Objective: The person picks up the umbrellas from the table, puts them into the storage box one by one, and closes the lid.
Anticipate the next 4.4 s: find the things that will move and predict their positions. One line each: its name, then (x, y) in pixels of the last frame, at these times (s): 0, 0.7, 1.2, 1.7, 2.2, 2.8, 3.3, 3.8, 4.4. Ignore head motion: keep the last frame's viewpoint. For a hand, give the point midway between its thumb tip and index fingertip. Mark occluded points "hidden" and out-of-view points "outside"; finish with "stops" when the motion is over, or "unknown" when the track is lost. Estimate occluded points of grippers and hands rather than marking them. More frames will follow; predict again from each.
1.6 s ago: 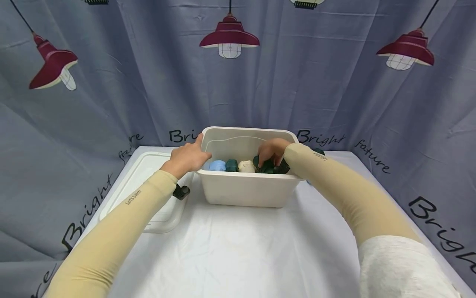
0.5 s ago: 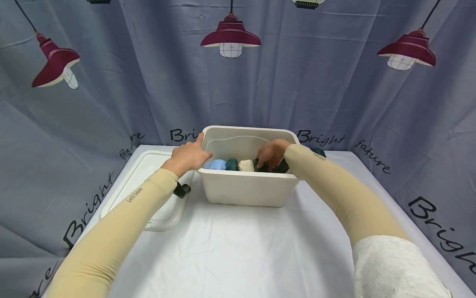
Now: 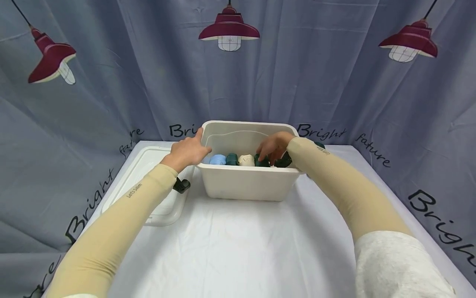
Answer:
right hand: (265, 156) (268, 146) (277, 136) (289, 127) (309, 120) (323, 125) (328, 136) (329, 143) (328, 148)

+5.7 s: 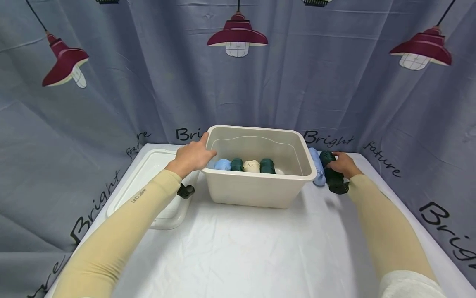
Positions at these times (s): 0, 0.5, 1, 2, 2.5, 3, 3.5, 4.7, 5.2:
dark green folded umbrella: (331, 168) (335, 165) (336, 158) (331, 145) (319, 140) (300, 141) (287, 149) (284, 166) (282, 168)
right hand: (339, 160) (343, 156) (343, 147) (336, 132) (321, 126) (300, 128) (285, 139) (284, 165) (282, 167)

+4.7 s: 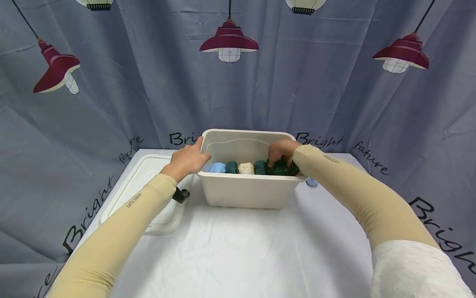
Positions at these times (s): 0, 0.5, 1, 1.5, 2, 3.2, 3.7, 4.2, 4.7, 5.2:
right hand: (278, 166) (276, 168) (273, 164) (273, 155) (279, 147) (306, 129) (314, 132) (315, 138) (317, 143) (315, 150)

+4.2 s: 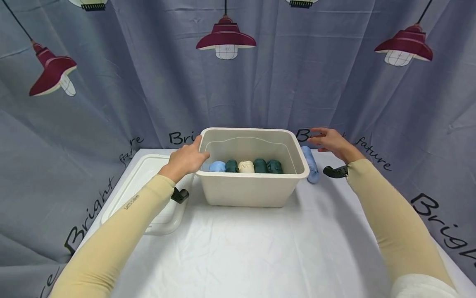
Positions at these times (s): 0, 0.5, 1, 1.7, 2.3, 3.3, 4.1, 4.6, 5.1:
light blue folded umbrella: (310, 165) (310, 165) (310, 165) (309, 163) (309, 162) (310, 158) (313, 143) (310, 137) (298, 138)
right hand: (315, 135) (317, 140) (315, 146) (315, 155) (315, 155) (319, 150) (322, 133) (318, 125) (304, 124)

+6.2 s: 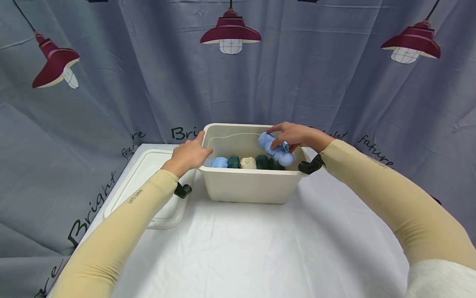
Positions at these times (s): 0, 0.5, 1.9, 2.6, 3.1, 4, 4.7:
light blue folded umbrella: (276, 149) (268, 154) (255, 160) stops
left hand: (213, 139) (213, 139) (213, 139) (213, 139) (213, 139) (213, 139) (200, 137)
right hand: (274, 140) (267, 146) (259, 156) (265, 149) (276, 143) (300, 140) (304, 145)

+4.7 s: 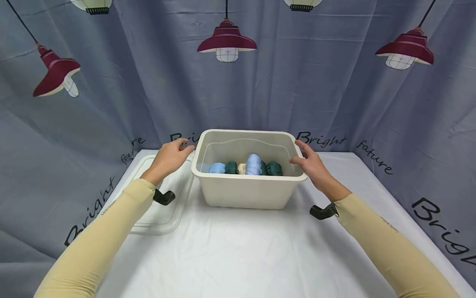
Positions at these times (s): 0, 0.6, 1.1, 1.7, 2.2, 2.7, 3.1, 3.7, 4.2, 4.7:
white box lid with gray handle: (155, 193) (155, 193) (155, 193) (162, 193) (163, 192) (163, 170) (164, 154) (185, 144) (213, 146) (229, 152)
left hand: (197, 142) (167, 167) (158, 180) (161, 185) (161, 182) (156, 156) (157, 138) (179, 127) (202, 130) (217, 136)

